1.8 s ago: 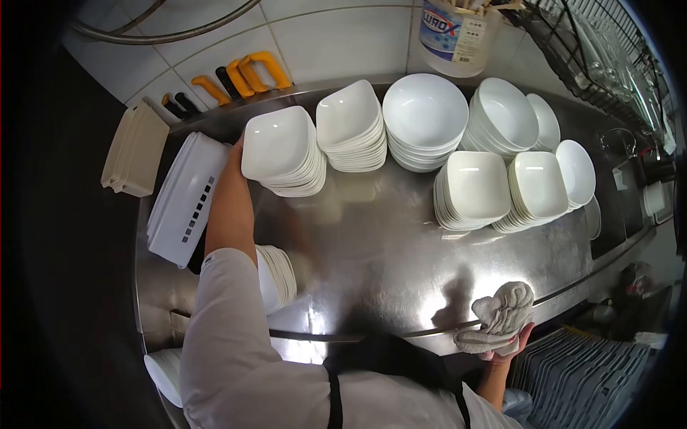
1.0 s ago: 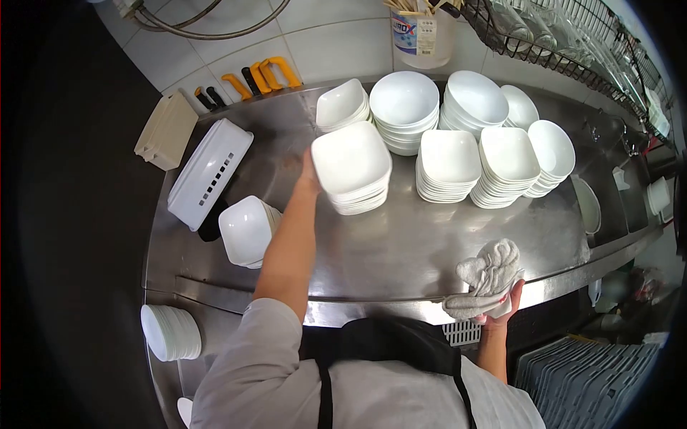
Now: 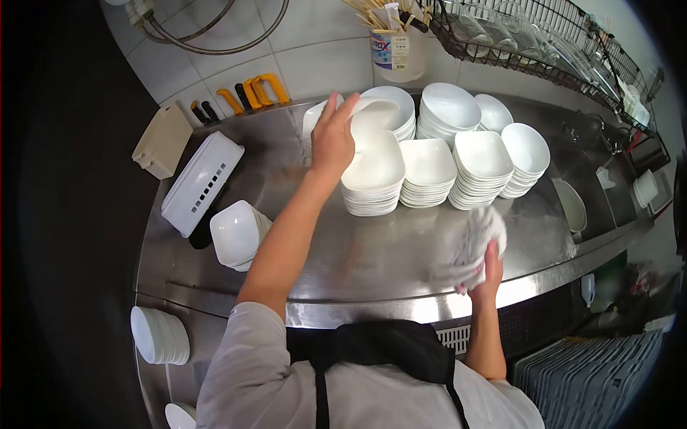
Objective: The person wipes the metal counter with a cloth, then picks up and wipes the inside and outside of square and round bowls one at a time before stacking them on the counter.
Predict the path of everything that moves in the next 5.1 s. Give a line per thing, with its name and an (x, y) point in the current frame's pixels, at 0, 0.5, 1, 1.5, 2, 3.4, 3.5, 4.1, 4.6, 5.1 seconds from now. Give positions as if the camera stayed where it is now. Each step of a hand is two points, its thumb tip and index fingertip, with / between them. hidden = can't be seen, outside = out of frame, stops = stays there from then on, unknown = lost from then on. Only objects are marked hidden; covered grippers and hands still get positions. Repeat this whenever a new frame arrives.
white cloth: (473, 249) (372, 143) (371, 98) (309, 132) (338, 239) (392, 143) (357, 159) (366, 104) (328, 126) (340, 236)
white square bowl: (360, 116) (351, 159) (337, 189) (313, 215) (227, 229) (230, 235) (230, 235) (230, 235) (230, 235) hidden
white square bowl: (375, 161) (375, 161) (375, 161) (375, 161) (375, 161) (387, 133) (350, 144) (344, 201) (330, 219) (223, 220)
left hand: (347, 114)/(354, 96) (332, 138)/(335, 119) (323, 163)/(322, 153) (303, 181)/(296, 167) (207, 220)/(206, 228) (362, 123)/(366, 105) (333, 126)/(336, 110) (325, 166)/(326, 159) (312, 172)/(303, 161) (201, 204)/(198, 211)
right hand: (493, 240)/(482, 227) (382, 166)/(380, 157) (359, 133)/(349, 130) (319, 177)/(308, 171) (356, 218)/(338, 209) (366, 161)/(371, 140) (356, 175)/(356, 153) (357, 139)/(348, 144) (329, 187)/(326, 163) (352, 219)/(338, 207)

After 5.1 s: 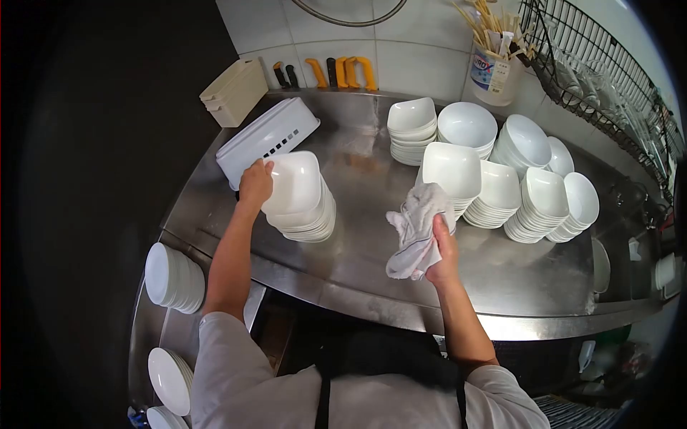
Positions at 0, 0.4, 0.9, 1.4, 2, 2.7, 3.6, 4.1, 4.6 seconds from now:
white cloth: (419, 231) (434, 242) (477, 267) (482, 246) (458, 159) (464, 168) (423, 227) (428, 205) (494, 212)
white square bowl: (291, 183) (297, 199) (297, 199) (297, 199) (297, 199) (297, 199) hidden hidden hidden
white square bowl: (451, 169) (451, 169) (471, 175) (478, 169) (501, 155) (438, 163) (280, 188) (297, 195) (297, 195)
left hand: (271, 161)/(264, 167) (327, 162)/(307, 150) (435, 145)/(433, 140) (442, 134)/(445, 128) (455, 125)/(461, 116) (419, 141)/(411, 136) (269, 163)/(260, 167) (379, 196)/(387, 183) (486, 217)/(490, 205)
right hand: (438, 217)/(422, 202) (457, 234)/(440, 217) (500, 264)/(485, 247) (511, 237)/(495, 221) (462, 171)/(465, 162) (448, 165)/(439, 154) (452, 208)/(429, 194) (444, 209)/(429, 194) (478, 223)/(496, 206)

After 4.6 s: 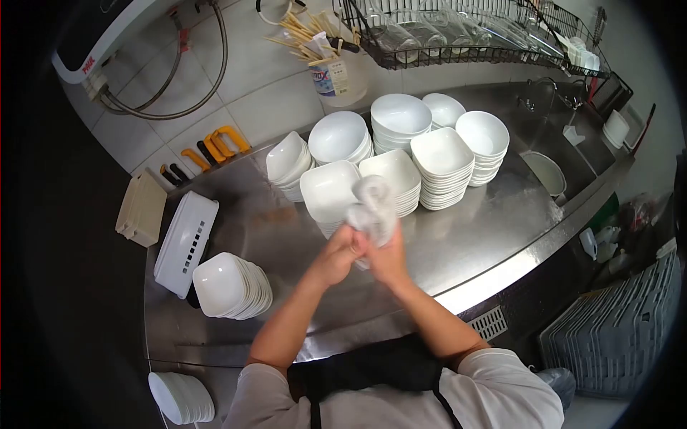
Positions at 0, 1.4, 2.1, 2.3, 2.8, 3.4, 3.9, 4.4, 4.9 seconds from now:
white cloth: (372, 213) (310, 176) (322, 152) (283, 169) (328, 247) (287, 256) (307, 273) (305, 288) (306, 268)
white square bowl: (331, 191) (313, 173) (314, 226) (321, 232) (206, 277) (214, 282) stops
left hand: (359, 227)/(367, 209) (279, 171)/(279, 159) (300, 197)/(290, 189) (303, 205)/(291, 196) (184, 267)/(177, 270) (304, 284)/(281, 246) (222, 271)/(248, 244) (232, 253)/(301, 243) (247, 262)/(255, 242)
right hand: (364, 232)/(376, 205) (311, 211)/(308, 193) (323, 189)/(318, 173) (309, 180)/(296, 182) (339, 229)/(328, 228) (312, 255)/(302, 244) (418, 217)/(413, 204) (386, 216)/(380, 209) (369, 212)/(382, 175)

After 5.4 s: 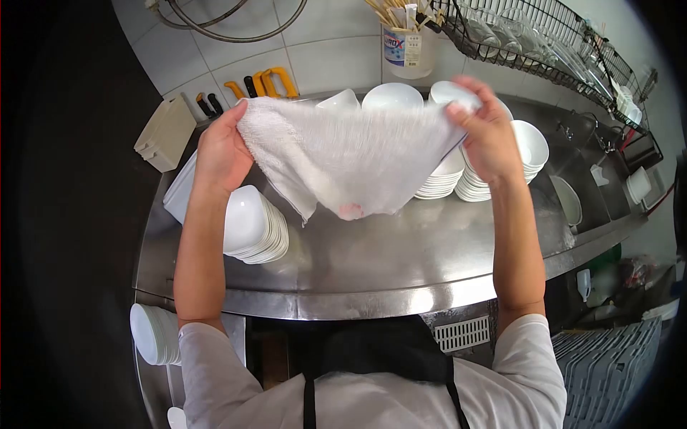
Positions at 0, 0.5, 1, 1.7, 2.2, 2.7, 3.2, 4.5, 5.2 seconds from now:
white cloth: (349, 152) (341, 159) (388, 179) (396, 193) (387, 195) (407, 242) (468, 243) (379, 126) (359, 195)
white square bowl: (386, 153) (386, 153) (386, 153) (386, 153) (386, 153) (386, 153) (379, 156) (341, 154) (226, 204)
left hand: (238, 102)/(263, 100) (209, 112)/(220, 116) (267, 126)/(328, 128) (332, 181)/(331, 147) (359, 184)/(383, 188) (402, 204)/(398, 190) (359, 138)/(355, 130) (319, 135)/(321, 127) (200, 194)/(191, 198)
right hand: (435, 119)/(438, 91) (473, 124)/(483, 114) (480, 140)/(458, 137) (475, 179)/(475, 175) (392, 221)/(390, 210) (423, 229)/(416, 223) (501, 244)/(479, 222) (387, 135)/(377, 114) (376, 184)/(355, 175)

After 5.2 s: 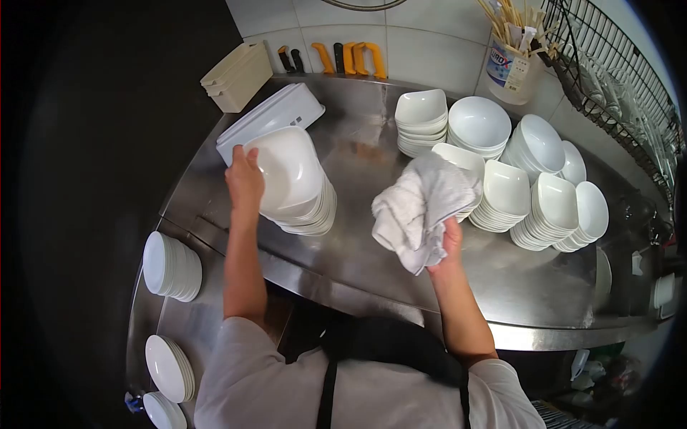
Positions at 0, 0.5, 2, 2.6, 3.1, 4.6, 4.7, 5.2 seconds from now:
white cloth: (424, 209) (507, 227) (481, 159) (490, 145) (376, 192) (345, 174) (349, 174) (352, 175)
stack of white square bowls: (304, 204) (304, 204) (304, 204) (304, 204) (304, 204) (308, 189) (314, 189) (317, 193)
white square bowl: (282, 168) (286, 183) (286, 183) (286, 183) hidden hidden hidden hidden
white square bowl: (459, 164) (459, 164) (481, 137) (413, 175) (313, 168) (303, 176) (309, 176) (314, 183)
left hand: (258, 151)/(247, 151) (325, 144)/(310, 128) (459, 124)/(465, 106) (384, 149)/(391, 142) (282, 139)/(268, 142) (263, 167)/(285, 161) (264, 181)/(287, 173) (259, 180)/(290, 177)
right hand: (446, 205)/(427, 186) (532, 235)/(513, 205) (455, 177)/(464, 150) (476, 161)/(464, 140) (383, 185)/(374, 168) (342, 182)/(337, 176) (346, 184)/(342, 178) (342, 185)/(347, 185)

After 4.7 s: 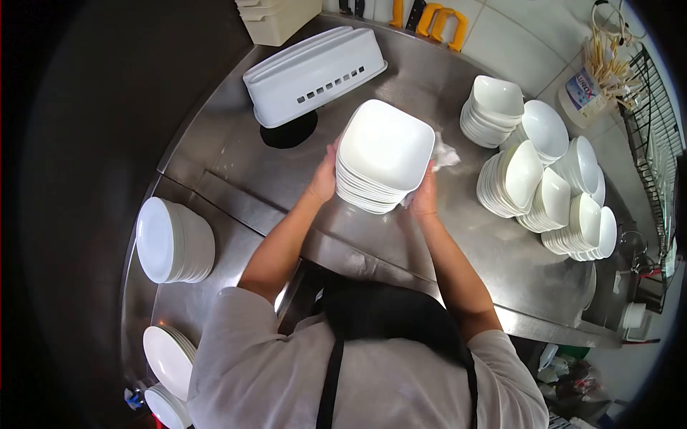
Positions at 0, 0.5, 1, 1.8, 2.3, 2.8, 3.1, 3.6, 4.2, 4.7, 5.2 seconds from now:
white cloth: (441, 154) (438, 153) (445, 188) stops
stack of white square bowls: (382, 159) (381, 162) (377, 162) (369, 164) (369, 162) (377, 161) (371, 162) (364, 164) (369, 175) (366, 161) (363, 159)
white square bowl: (386, 145) (386, 155) (379, 160) (368, 162) (368, 157) (379, 152) (372, 155) (364, 159) (369, 174) (367, 154) (364, 148)
left hand: (328, 141)/(351, 133) (317, 138)/(351, 138) (316, 152)/(339, 145) (303, 146)/(334, 137) (305, 151)/(330, 141) (324, 145)/(343, 134) (316, 145)/(343, 138) (311, 158)/(335, 149) (319, 151)/(339, 147) (336, 136)/(341, 116) (290, 142)/(289, 120)
right hand: (428, 162)/(415, 151) (419, 161)/(415, 159) (434, 183)/(441, 174) (423, 141)/(385, 145) (428, 143)/(394, 142) (428, 149)/(395, 142) (424, 154)/(392, 146) (430, 141)/(391, 131) (414, 161)/(383, 154) (418, 131)/(389, 132) (419, 173)/(437, 153)

